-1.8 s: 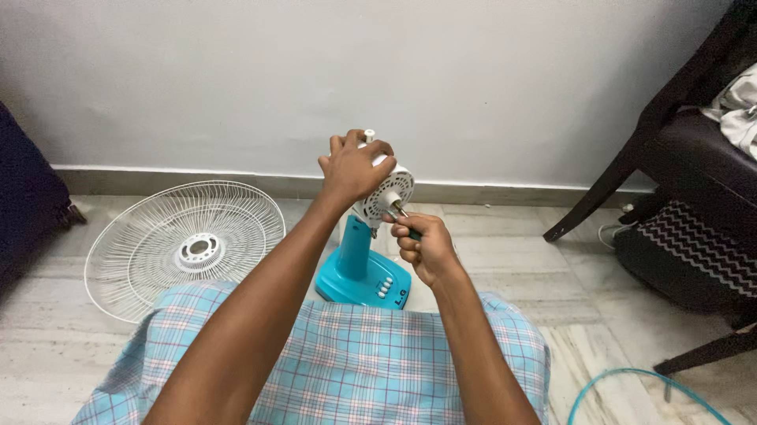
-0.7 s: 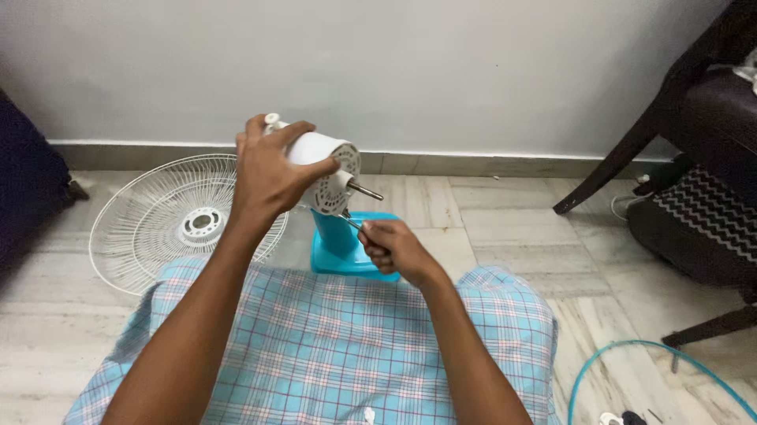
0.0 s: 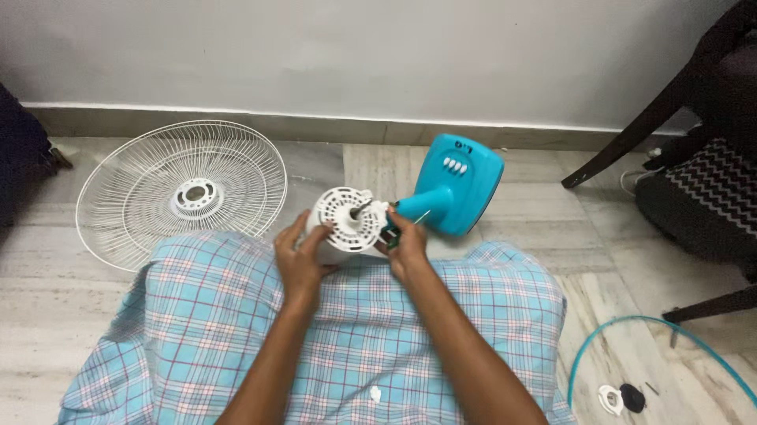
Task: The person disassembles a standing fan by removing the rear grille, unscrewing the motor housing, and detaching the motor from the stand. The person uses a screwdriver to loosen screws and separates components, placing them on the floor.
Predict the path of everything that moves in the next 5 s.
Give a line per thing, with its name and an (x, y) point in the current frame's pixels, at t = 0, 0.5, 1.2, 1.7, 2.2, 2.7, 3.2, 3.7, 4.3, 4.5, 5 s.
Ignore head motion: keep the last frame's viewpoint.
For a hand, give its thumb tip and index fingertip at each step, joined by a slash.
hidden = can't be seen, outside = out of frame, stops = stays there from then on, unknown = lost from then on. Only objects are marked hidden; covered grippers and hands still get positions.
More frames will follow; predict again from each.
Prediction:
turquoise fan stand with white motor housing: (410, 209) (423, 209) stops
green-handled screwdriver: (405, 231) (418, 234) (413, 229) (405, 238) (400, 238) (396, 242) (396, 242) (396, 244) (394, 241) (391, 244) (388, 244)
left hand: (326, 229)/(310, 216) (360, 241)/(350, 213) (346, 219)/(338, 192) (349, 236)/(351, 193) (372, 267)/(353, 187) (366, 262)/(350, 192) stops
right hand: (392, 209)/(386, 210) (407, 216)/(402, 217) (398, 220)/(395, 229) (389, 239)/(391, 233) (387, 238)/(389, 233) (383, 240)/(385, 237) (383, 242)/(386, 240) (383, 243)/(387, 242) (389, 234)/(397, 251) (382, 238)/(393, 251) (377, 239)/(390, 240)

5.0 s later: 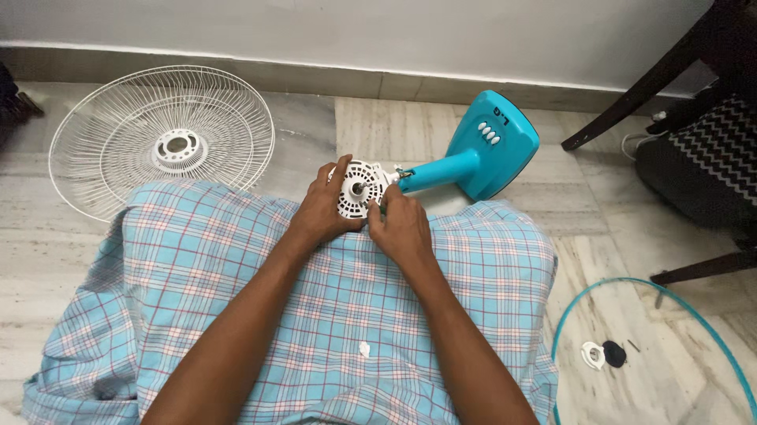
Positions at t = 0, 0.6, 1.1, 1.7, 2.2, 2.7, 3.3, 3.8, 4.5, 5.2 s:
right hand: (371, 202)/(385, 204) (369, 205)/(381, 222) (361, 203)/(377, 216) (372, 207)/(385, 217) (379, 198)/(382, 191) (382, 204)/(384, 201) (377, 206)/(382, 202) (369, 206)/(371, 199) stops

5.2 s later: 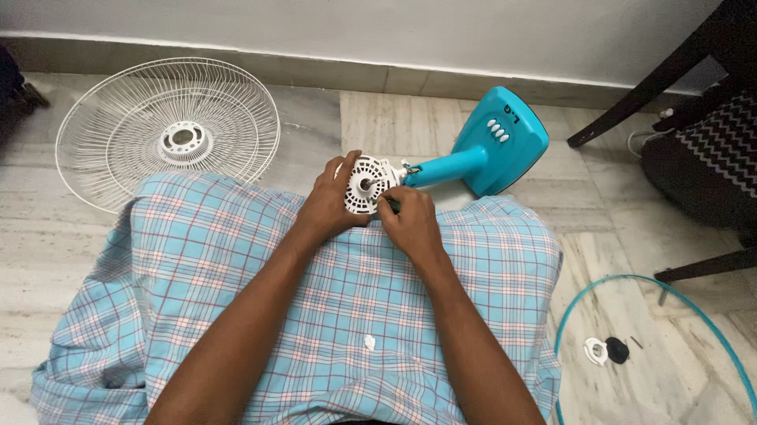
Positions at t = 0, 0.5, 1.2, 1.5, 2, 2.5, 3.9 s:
right hand: (380, 198)/(381, 199) (379, 201)/(392, 208) (378, 198)/(384, 198) (376, 202)/(379, 203) (380, 195)/(389, 203) (373, 202)/(379, 201) (384, 190)/(398, 206)

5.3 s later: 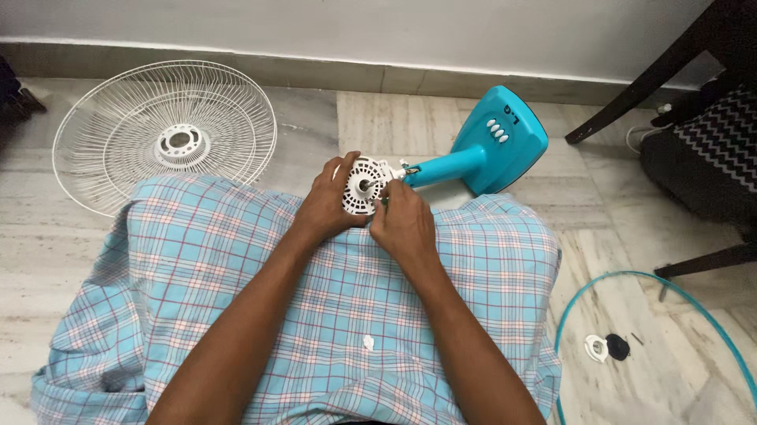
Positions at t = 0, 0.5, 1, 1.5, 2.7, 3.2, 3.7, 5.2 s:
green-handled screwdriver: (384, 201) (380, 201) (383, 200) (375, 200) (397, 190) (395, 187) (391, 187) (380, 188)
left hand: (369, 224)/(355, 152) (368, 225)/(357, 151) (373, 223)/(357, 150) (372, 224)/(356, 150) (367, 197)/(359, 160) (361, 175)/(352, 141) stops
right hand: (378, 201)/(386, 194) (377, 204)/(387, 202) (373, 196)/(385, 197) (373, 201)/(380, 193) (385, 184)/(391, 186) (382, 183)/(387, 185) (380, 183)/(383, 184) (378, 185)/(380, 180)

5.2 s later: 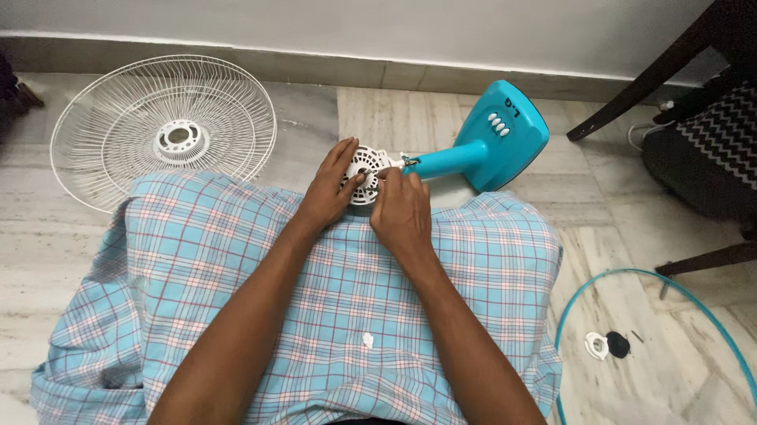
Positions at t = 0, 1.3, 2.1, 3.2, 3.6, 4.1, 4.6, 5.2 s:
right hand: (379, 185)/(381, 180) (383, 184)/(395, 177) (381, 186)/(386, 189) (381, 197)/(377, 178) (381, 187)/(385, 190) (375, 192)/(384, 179) (382, 202)/(381, 184) (385, 203)/(378, 184)

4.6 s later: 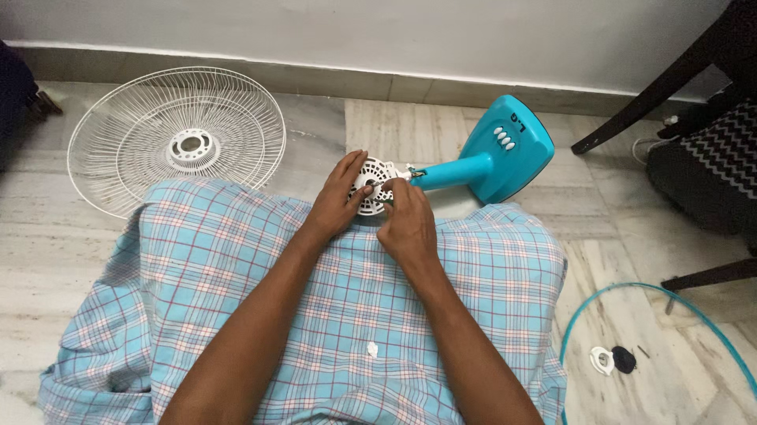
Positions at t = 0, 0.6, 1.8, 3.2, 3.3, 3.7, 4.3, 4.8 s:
green-handled screwdriver: (386, 202) (381, 204) (384, 202) (369, 206) (369, 206) (371, 210) (394, 202) (458, 184)
left hand: (372, 187)/(364, 151) (371, 188)/(364, 152) (372, 188)/(365, 150) (372, 186)/(366, 150) (373, 186)/(365, 149) (374, 185)/(365, 150) (372, 187)/(364, 152) (376, 220)/(369, 175)
right hand: (388, 210)/(387, 192) (390, 210)/(384, 192) (375, 203)/(383, 197) (370, 208)/(379, 202) (370, 206)/(378, 201) (379, 207)/(381, 196) (387, 205)/(386, 195) (433, 179)/(429, 179)

